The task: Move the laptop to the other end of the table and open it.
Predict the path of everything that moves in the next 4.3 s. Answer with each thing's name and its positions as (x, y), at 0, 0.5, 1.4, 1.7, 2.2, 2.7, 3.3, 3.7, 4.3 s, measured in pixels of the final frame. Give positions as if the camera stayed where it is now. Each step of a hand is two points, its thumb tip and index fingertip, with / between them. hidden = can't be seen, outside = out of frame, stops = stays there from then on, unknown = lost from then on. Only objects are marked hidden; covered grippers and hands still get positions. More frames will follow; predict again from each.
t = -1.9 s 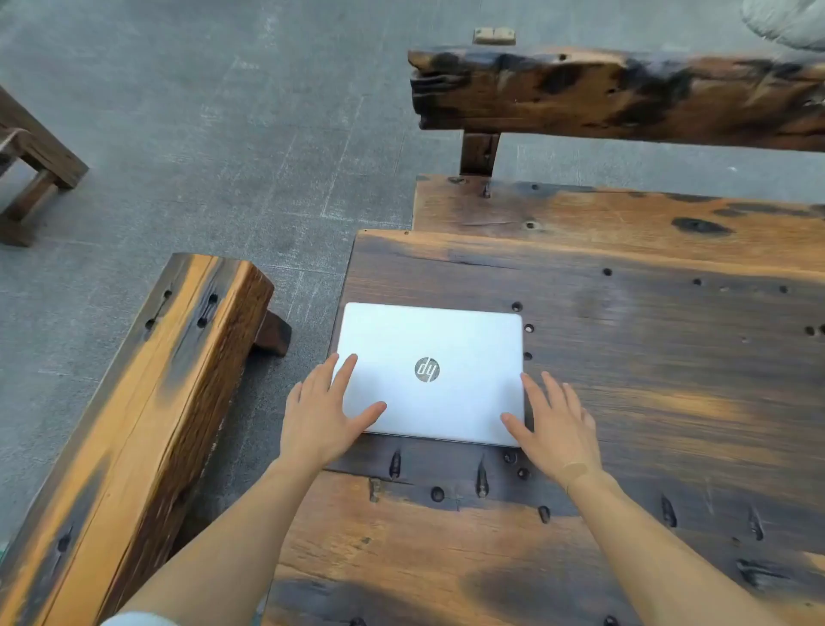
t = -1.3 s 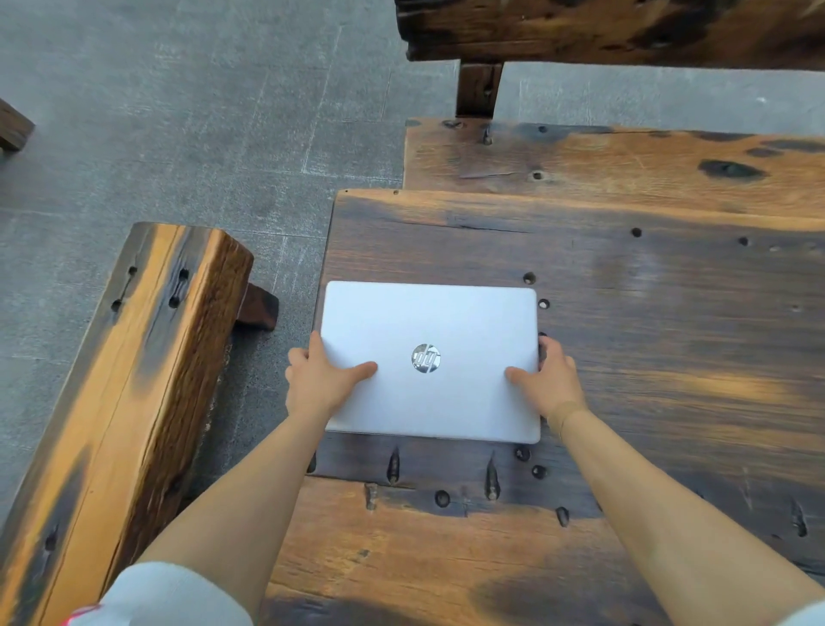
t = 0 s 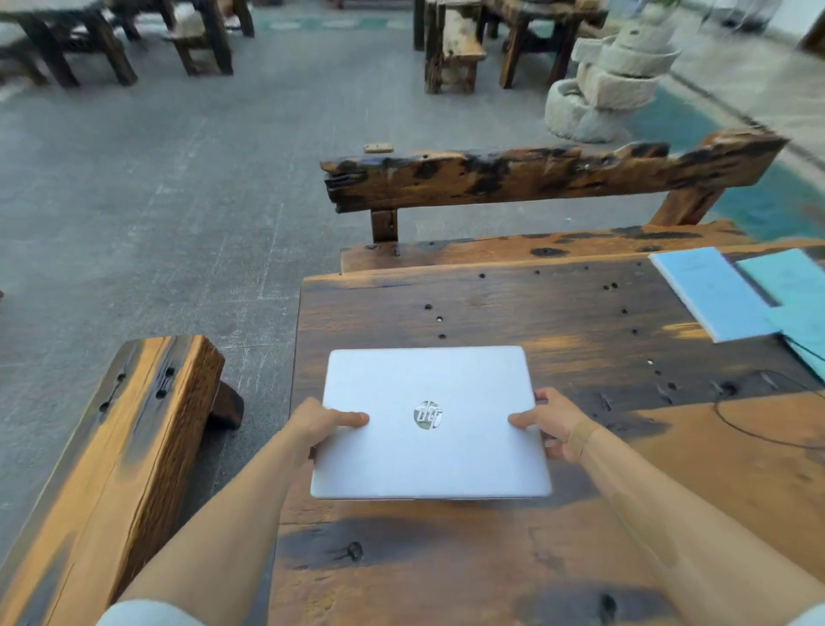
silver HP laptop: (429, 421) (590, 535) outside outside (787, 536) (726, 486) (756, 430) (747, 433) (742, 435)
left hand: (372, 423)/(346, 423) (513, 501)/(483, 483) outside/(790, 578) (814, 578)/(749, 547) (719, 522)/(681, 513) (679, 494)/(649, 495) (710, 439)/(683, 442) (705, 434)/(661, 448) (700, 439)/(658, 452)
right hand: (516, 426)/(530, 404) (709, 584)/(719, 558) outside outside outside (791, 473)/(778, 464) (800, 403)/(801, 409) (799, 412)/(793, 419) (797, 420)/(798, 421)

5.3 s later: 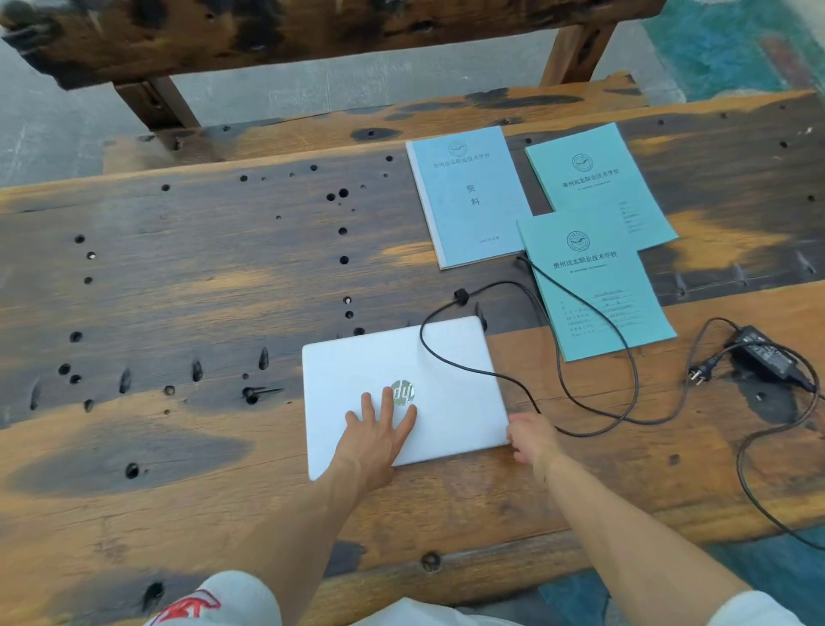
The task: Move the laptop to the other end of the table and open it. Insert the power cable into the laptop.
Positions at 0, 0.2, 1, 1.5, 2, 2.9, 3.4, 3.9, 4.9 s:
silver HP laptop: (404, 396) (404, 396) (404, 392) (404, 386) (397, 363) stops
black power adapter with cable: (763, 354) (763, 354) (763, 354) (763, 354) (763, 354) (763, 354) (757, 352) (741, 353) (763, 355)
left hand: (388, 462)/(409, 403) (390, 467)/(410, 403) (380, 454)/(398, 405) (354, 333)/(370, 327) (338, 249)/(335, 259) (399, 319)/(406, 293) (452, 378)/(433, 323) (464, 369)/(452, 324) (457, 379)/(460, 346)
right hand: (509, 432)/(495, 429) (528, 475)/(522, 435) (495, 493)/(466, 439) (491, 479)/(461, 437) (488, 482)/(464, 442) (524, 363)/(511, 359) (536, 272)/(540, 262) (533, 266)/(534, 262) (520, 337)/(511, 334)

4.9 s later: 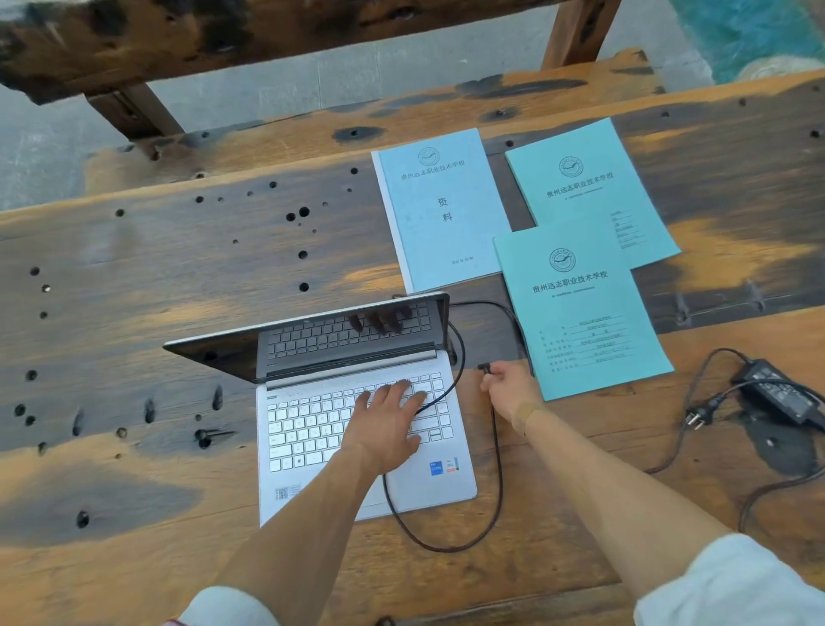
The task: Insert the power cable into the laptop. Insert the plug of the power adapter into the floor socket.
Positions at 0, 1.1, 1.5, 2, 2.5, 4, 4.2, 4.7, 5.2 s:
black power adapter with cable: (777, 391) (773, 387) (768, 385) (767, 386) (761, 386) (782, 396) stops
left hand: (416, 426)/(423, 385) (438, 398)/(436, 369) (442, 403)/(436, 367) (443, 416)/(436, 372) (449, 410)/(449, 368) (429, 417)/(429, 370) (438, 431)/(429, 378) (522, 535)/(503, 431) (753, 570)/(743, 474)
right hand: (489, 376)/(482, 370) (474, 366)/(466, 357) (471, 364)/(462, 353) (473, 365)/(464, 356) (474, 364)/(464, 356) (482, 397)/(483, 374) (483, 417)/(492, 387) (639, 554)/(676, 495) outside

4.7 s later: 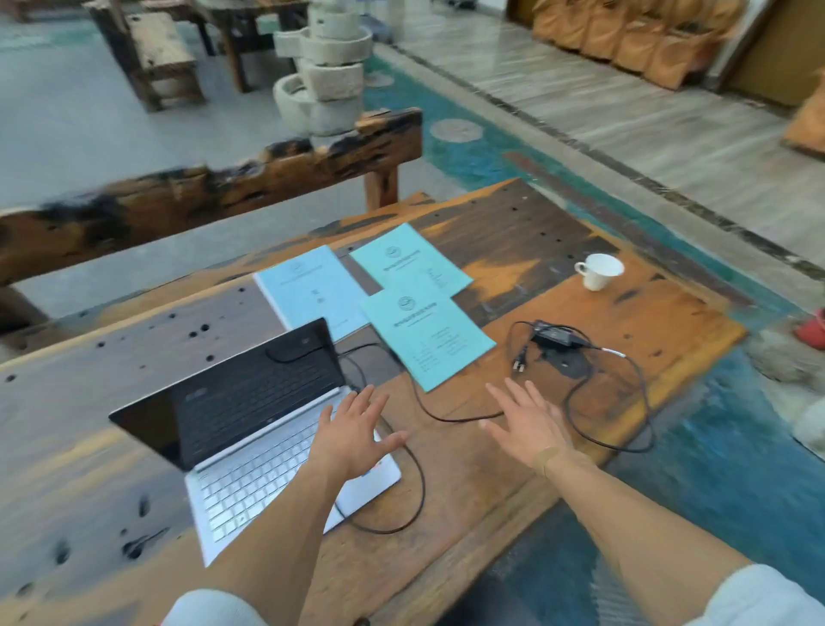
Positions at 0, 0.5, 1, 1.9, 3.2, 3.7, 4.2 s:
black power adapter with cable: (554, 337) (554, 337) (554, 337) (551, 333) (582, 326) (747, 361) outside
left hand: (410, 429)/(385, 388) (537, 396)/(517, 356) (587, 360)/(558, 335) (536, 337)/(523, 336) (547, 342)/(545, 341) (629, 317)/(635, 319) (773, 385)/(785, 387)
right hand: (481, 415)/(489, 379) (643, 412)/(654, 385) (687, 375)/(687, 358) (589, 341)/(587, 328) (583, 345)/(592, 331) (749, 384)/(777, 380) outside

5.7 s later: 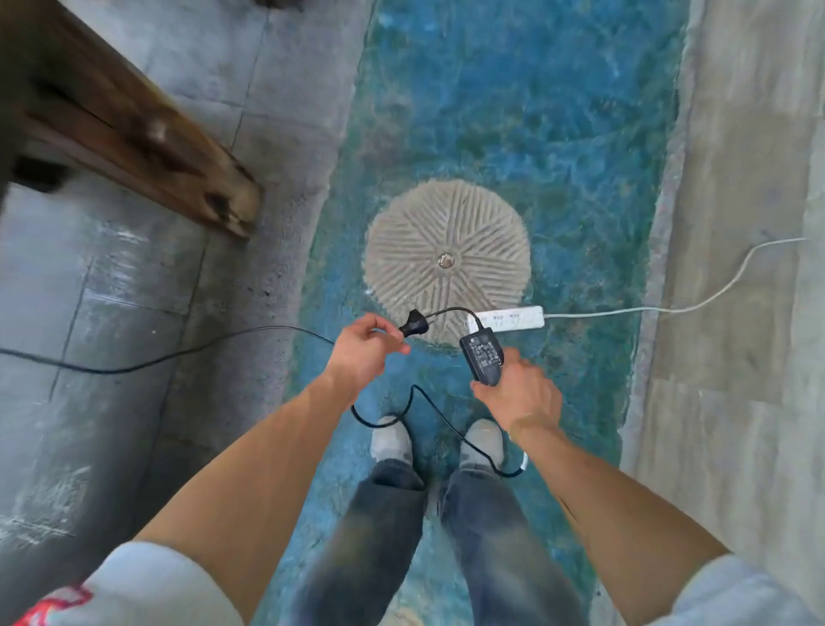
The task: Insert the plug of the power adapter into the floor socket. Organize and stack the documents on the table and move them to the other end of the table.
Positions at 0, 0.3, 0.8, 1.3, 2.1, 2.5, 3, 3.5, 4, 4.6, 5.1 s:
black power adapter with cable: (482, 355) (440, 356) (442, 360) (448, 363) (451, 365) stops
white power strip: (508, 319) (508, 319) (508, 319) (507, 320) (505, 322) (506, 323) (506, 323) (507, 322) (514, 326) (535, 344) (535, 344)
left hand: (392, 345)/(393, 340) (417, 331)/(415, 326) (449, 306)/(448, 301) (472, 318)/(474, 313) (471, 318)/(471, 316) (479, 317)/(482, 316) (482, 320)/(481, 316) (480, 322)/(482, 310) (499, 336)/(493, 301) (611, 225)/(556, 101) unknown
right hand: (472, 377)/(501, 362) (438, 371)/(456, 356) (449, 377)/(446, 349) (503, 336)/(510, 303) (503, 331)/(508, 307) (503, 332)/(508, 310) (503, 332)/(509, 309) (504, 333)/(509, 311) (509, 335)/(523, 304) (699, 218)/(755, 88) unknown

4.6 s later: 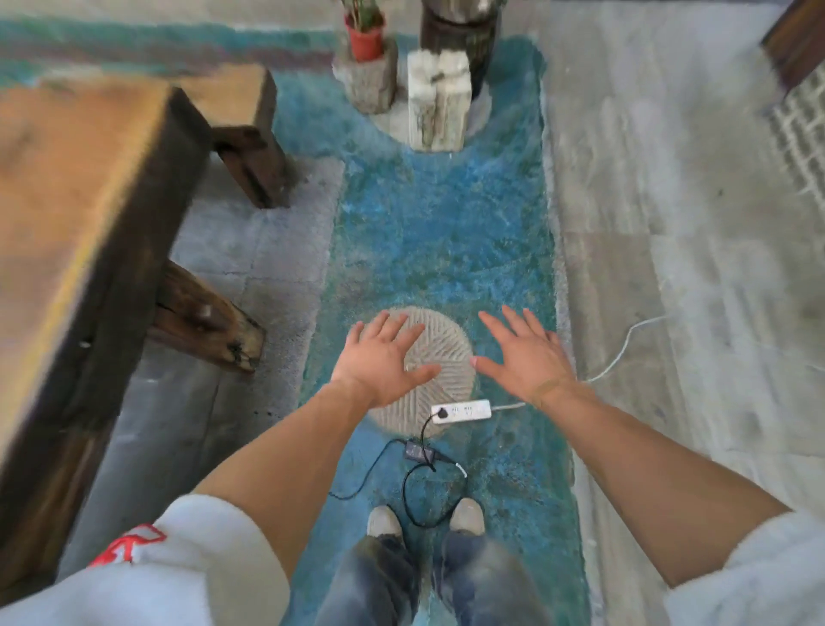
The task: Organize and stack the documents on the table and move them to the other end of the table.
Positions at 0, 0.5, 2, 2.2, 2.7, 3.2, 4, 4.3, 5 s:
left hand: (436, 360)/(417, 313) (328, 239)/(264, 154) outside outside outside outside outside outside outside
right hand: (472, 352)/(485, 303) (425, 208)/(424, 94) outside outside outside outside outside outside outside

